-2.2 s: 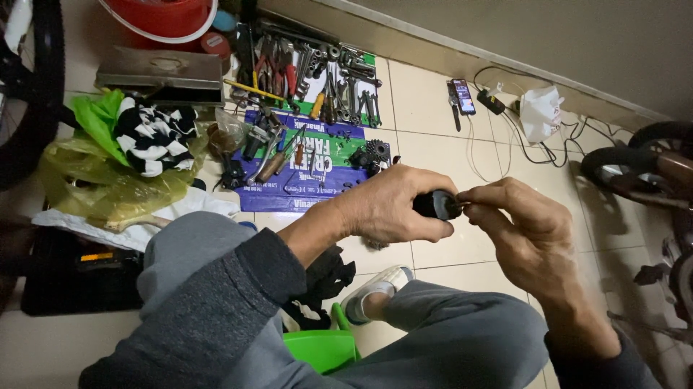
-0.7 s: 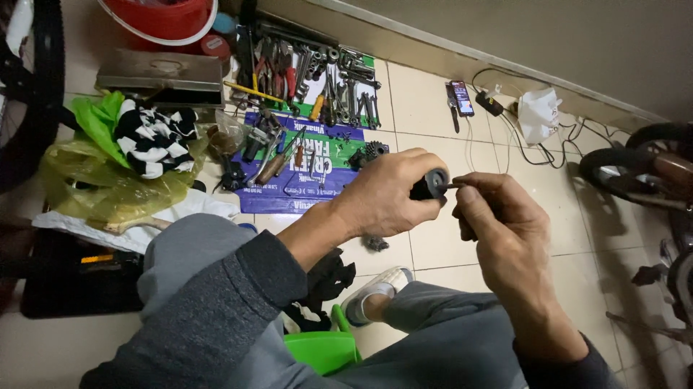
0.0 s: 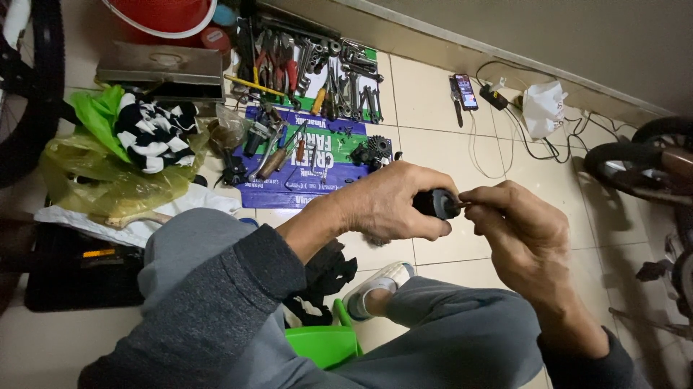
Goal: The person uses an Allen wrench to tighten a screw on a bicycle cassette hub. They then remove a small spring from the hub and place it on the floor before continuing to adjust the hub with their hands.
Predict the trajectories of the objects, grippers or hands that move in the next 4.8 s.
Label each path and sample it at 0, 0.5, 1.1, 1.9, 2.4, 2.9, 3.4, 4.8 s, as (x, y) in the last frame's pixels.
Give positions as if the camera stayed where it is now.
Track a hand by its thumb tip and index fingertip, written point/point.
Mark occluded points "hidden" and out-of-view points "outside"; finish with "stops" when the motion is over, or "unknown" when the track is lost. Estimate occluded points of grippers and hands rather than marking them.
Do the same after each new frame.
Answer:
small Allen wrench: (461, 204) (457, 204) (439, 178) (460, 201) (462, 214) (459, 200) (438, 177) (446, 193)
left hand: (444, 229)/(454, 215) (443, 228)/(453, 212) (420, 173)/(419, 170) (442, 238)/(453, 221) (446, 241)/(450, 231) (442, 225)/(452, 205) (420, 171)/(419, 170) (430, 216)/(441, 192)
right hand: (472, 211)/(465, 201) (465, 213)/(462, 206) (446, 180)/(438, 182) (468, 203)/(465, 194) (470, 219)/(462, 207) (465, 205)/(461, 197) (449, 181)/(440, 181) (454, 200)/(446, 193)

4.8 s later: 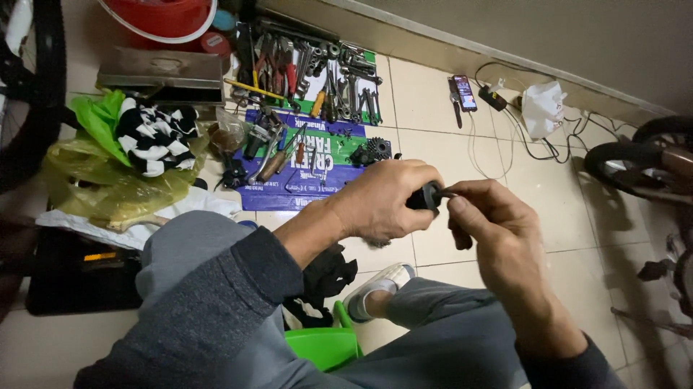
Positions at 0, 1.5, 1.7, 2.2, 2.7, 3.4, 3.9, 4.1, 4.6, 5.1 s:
black bicycle hub part: (424, 197) (433, 209) (431, 208) (429, 204) (431, 201) (434, 198) (430, 201) (426, 194) (424, 194) (424, 203)
small Allen wrench: (445, 193) (455, 207) (451, 209) (449, 202) (432, 179) (457, 195) (454, 199) (445, 189) (440, 190) (444, 200)
left hand: (430, 217)/(440, 193) (437, 236)/(446, 221) (440, 236)/(446, 223) (433, 225)/(437, 209) (418, 175)/(418, 168) (442, 222)/(453, 204) (437, 225)/(447, 203) (430, 211)/(432, 187) (425, 209)/(427, 188) (423, 220)/(430, 204)
right hand: (453, 200)/(445, 193) (456, 209)/(455, 200) (459, 216)/(454, 206) (452, 207)/(449, 198) (445, 179)/(436, 177) (458, 199)/(458, 188) (457, 206)/(455, 196) (452, 195)/(453, 186) (447, 195)/(442, 187) (451, 208)/(448, 195)

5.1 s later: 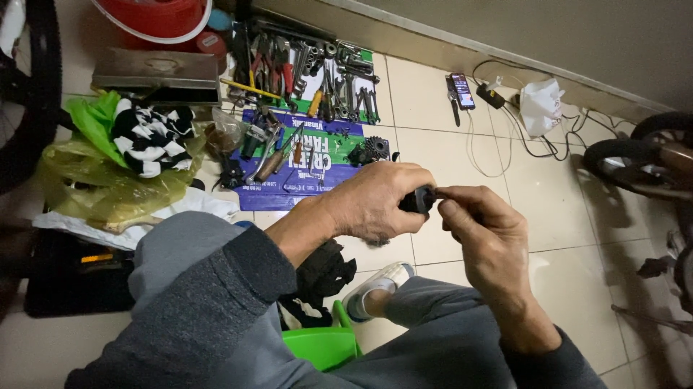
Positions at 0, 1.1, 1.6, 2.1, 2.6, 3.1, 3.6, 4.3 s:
black bicycle hub part: (418, 200) (415, 194) (413, 171) (367, 140) (339, 124) (364, 115) (408, 125) (420, 130)
small Allen wrench: (436, 196) (433, 190) (467, 148) (360, 214) (341, 226) (359, 220) stops
left hand: (417, 217)/(424, 201) (417, 212)/(425, 193) (426, 187)/(419, 176) (366, 108)/(371, 115) (331, 100)/(341, 112) (359, 85)/(362, 107) (401, 105)/(390, 115) (414, 111)/(402, 117)
right hand: (444, 204)/(442, 191) (442, 195)/(439, 186) (474, 151)/(474, 159) (360, 217)/(358, 217) (339, 228)/(341, 229) (393, 149)/(393, 145) (432, 132)/(431, 125) (433, 138)/(435, 133)

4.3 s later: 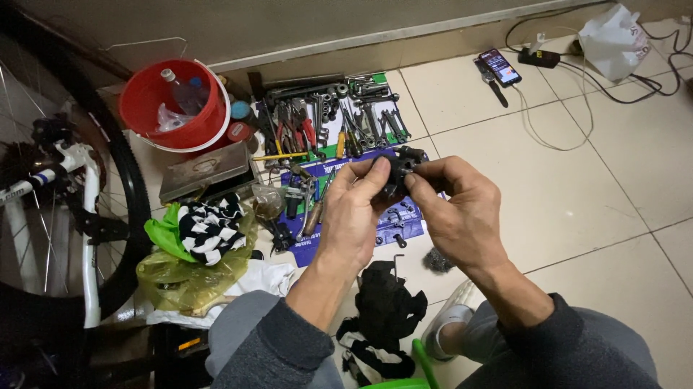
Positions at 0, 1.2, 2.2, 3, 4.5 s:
black bicycle hub part: (397, 173) (362, 172) (362, 172) (320, 170) (353, 173)
left hand: (383, 158)/(378, 164) (346, 155)/(367, 167) (342, 149)/(367, 162) (300, 161)/(320, 164) (328, 168)/(346, 158)
right hand: (413, 178)/(414, 171) (402, 256)/(403, 240) (417, 254)/(404, 226) (390, 252)/(395, 252) (414, 148)/(413, 133)

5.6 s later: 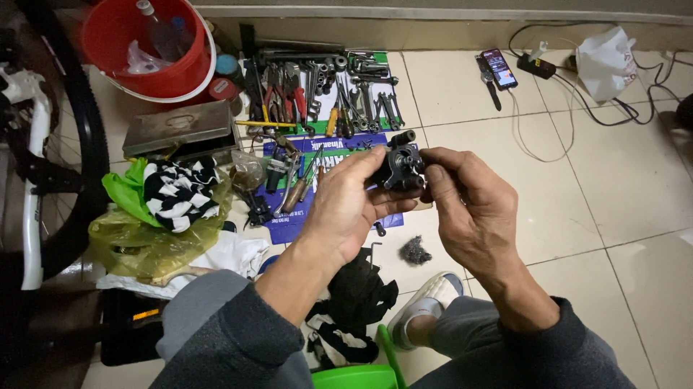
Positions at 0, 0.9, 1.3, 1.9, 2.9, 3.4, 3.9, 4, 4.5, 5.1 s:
black bicycle hub part: (402, 168) (403, 168) (405, 170) (409, 170) (414, 173) (412, 177) (413, 178) (413, 179) (412, 187) (410, 188)
small coil spring: hidden (433, 163) (425, 172) (425, 171) (429, 171) (427, 174) (427, 173) (426, 174) (419, 181) (415, 183)
left hand: (378, 147)/(386, 157) (391, 155)/(386, 145) (397, 160)/(389, 144) (406, 163)/(396, 144) (412, 166)/(405, 146) (413, 167)/(418, 145) (422, 169)/(424, 150) (421, 168)/(421, 149) (413, 174)/(415, 156) (408, 176)/(415, 165)
right hand: (433, 165)/(424, 152) (456, 153)/(447, 160) (445, 159)/(440, 166) (427, 156)/(429, 151) (429, 172)/(436, 164) (426, 180)/(432, 167) (435, 178)/(429, 167) (436, 180)/(429, 167) (426, 179)/(428, 171) (423, 184)/(427, 176)

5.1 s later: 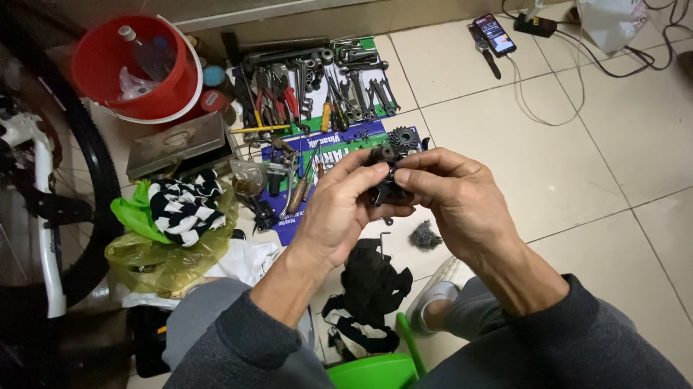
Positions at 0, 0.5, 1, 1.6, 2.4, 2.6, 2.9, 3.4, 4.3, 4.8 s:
right hand: (399, 172)/(403, 164) (391, 173)/(394, 160) (396, 172)/(401, 173) (400, 167)/(400, 166) (389, 177)/(392, 155) (386, 181)/(393, 158) (394, 170)/(399, 158) (398, 183)/(399, 175) (415, 174)/(407, 165) (410, 171)/(406, 165)

